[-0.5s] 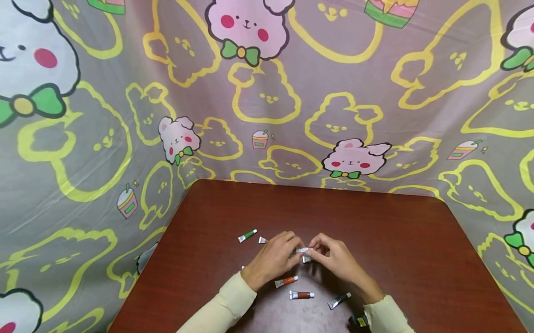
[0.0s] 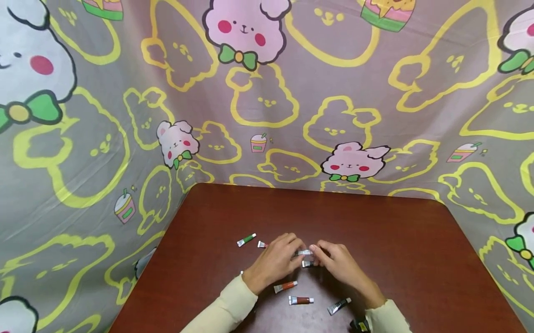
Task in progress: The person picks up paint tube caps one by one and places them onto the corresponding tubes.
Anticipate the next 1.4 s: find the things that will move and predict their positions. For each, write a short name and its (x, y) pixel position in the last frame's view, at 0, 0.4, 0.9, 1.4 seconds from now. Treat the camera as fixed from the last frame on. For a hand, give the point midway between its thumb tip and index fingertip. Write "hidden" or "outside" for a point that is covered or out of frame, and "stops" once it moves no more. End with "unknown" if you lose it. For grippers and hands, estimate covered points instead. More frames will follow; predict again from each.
white paint tube with cap: (305, 253) (304, 252) (306, 251) (303, 241)
right hand: (311, 254) (311, 254) (313, 253) (322, 246)

